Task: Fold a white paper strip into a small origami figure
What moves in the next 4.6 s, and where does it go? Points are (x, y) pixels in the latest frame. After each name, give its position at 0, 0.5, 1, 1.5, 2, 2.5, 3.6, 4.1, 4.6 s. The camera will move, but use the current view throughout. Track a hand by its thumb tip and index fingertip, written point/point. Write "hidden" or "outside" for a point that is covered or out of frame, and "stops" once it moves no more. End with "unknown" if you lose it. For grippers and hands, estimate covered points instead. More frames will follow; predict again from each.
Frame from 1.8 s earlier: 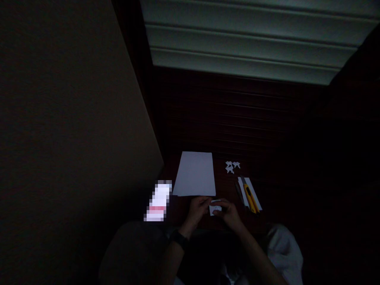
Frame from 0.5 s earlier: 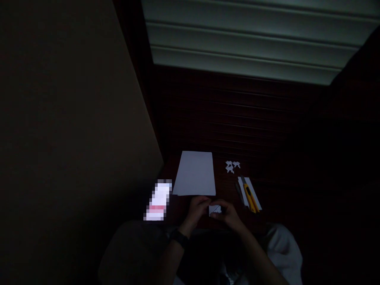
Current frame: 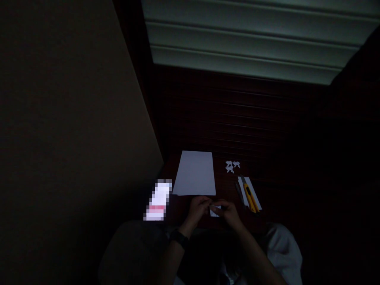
right hand: (215, 208)/(212, 205) (214, 213)/(211, 207) (210, 216)/(210, 213) (212, 219)/(212, 207) (214, 210)/(212, 206) (216, 205)/(213, 206) (219, 206)/(217, 204) (218, 205)/(216, 204) (219, 204)/(220, 202)

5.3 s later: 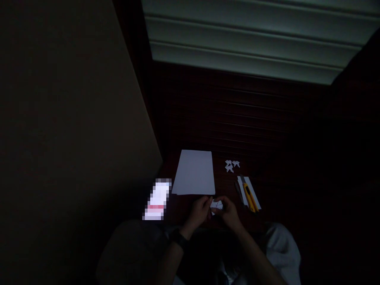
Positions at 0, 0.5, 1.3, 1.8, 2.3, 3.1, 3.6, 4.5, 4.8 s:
small folded white origami paper: (216, 206) (216, 207) (218, 211) (219, 212) (219, 213) (217, 206) (216, 211) (214, 201) (214, 204)
right hand: (215, 208)/(217, 202) (216, 205)/(218, 203) (215, 212)/(213, 196) (218, 211)/(214, 198) (217, 211)/(211, 201) (219, 200)/(216, 198) (218, 205)/(219, 203) (218, 201)/(217, 194) (216, 207)/(215, 201)

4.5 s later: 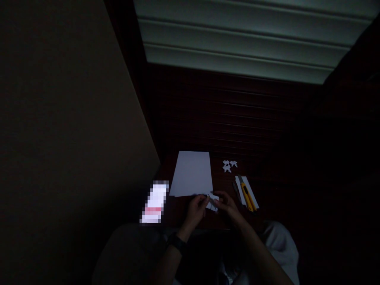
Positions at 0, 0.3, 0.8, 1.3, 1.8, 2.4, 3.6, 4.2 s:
right hand: (216, 201)/(215, 194) (214, 207)/(214, 202) (215, 206)/(214, 205) (216, 200)/(212, 201) (214, 207)/(213, 209) (216, 204)/(216, 208) (216, 201)/(214, 201) (216, 204)/(213, 199)

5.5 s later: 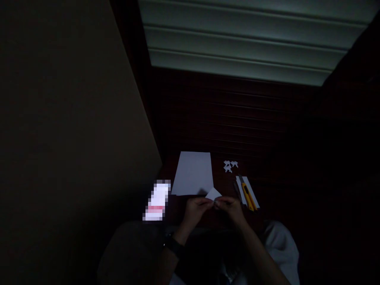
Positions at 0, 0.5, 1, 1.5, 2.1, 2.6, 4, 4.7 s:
left hand: (211, 204)/(212, 203) (212, 203)/(212, 202) (212, 202)/(210, 201) (211, 201)/(209, 200) (210, 200)/(208, 199) (210, 200)/(208, 198) (209, 201)/(206, 196) (209, 203)/(204, 195)
right hand: (218, 203)/(217, 201) (218, 202)/(217, 201) (218, 201)/(217, 202) (217, 202)/(216, 203) (216, 200)/(215, 202) (216, 200)/(218, 202) (213, 208)/(217, 193) (213, 206)/(216, 195)

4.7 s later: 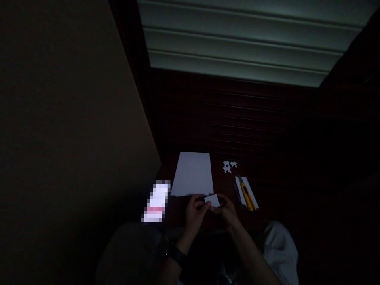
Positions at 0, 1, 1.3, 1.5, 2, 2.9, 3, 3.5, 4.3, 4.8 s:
small folded white origami paper: (212, 201) (211, 199) (211, 199) (212, 200) (210, 203) (209, 207) (209, 208) (210, 210) (211, 205) (212, 202)
left hand: (209, 203)/(204, 196) (208, 201)/(204, 192) (205, 201)/(205, 195) (207, 202)/(206, 195) (208, 205)/(207, 202) (207, 202)/(206, 198) (207, 201)/(206, 198) (209, 203)/(209, 202) (210, 204)/(208, 198) (209, 202)/(210, 203)
right hand: (213, 207)/(216, 196) (213, 207)/(216, 196) (214, 205)/(216, 198) (215, 207)/(217, 198) (215, 208)/(215, 204) (214, 215)/(210, 207) (213, 213)/(210, 206) (215, 214)/(212, 207) (216, 210)/(213, 204) (216, 207)/(216, 205)

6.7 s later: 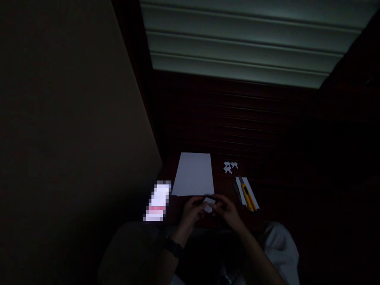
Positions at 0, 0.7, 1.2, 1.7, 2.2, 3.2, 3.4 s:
left hand: (206, 203)/(204, 199) (205, 204)/(205, 202) (204, 203)/(205, 202) (211, 213)/(211, 205) (211, 210)/(211, 205) (208, 203)/(210, 207) (208, 203)/(209, 206)
right hand: (214, 206)/(213, 196) (213, 217)/(211, 207) (212, 214)/(211, 207) (216, 210)/(214, 206) (216, 209)/(213, 205) (216, 204)/(213, 207) (216, 203)/(214, 207)

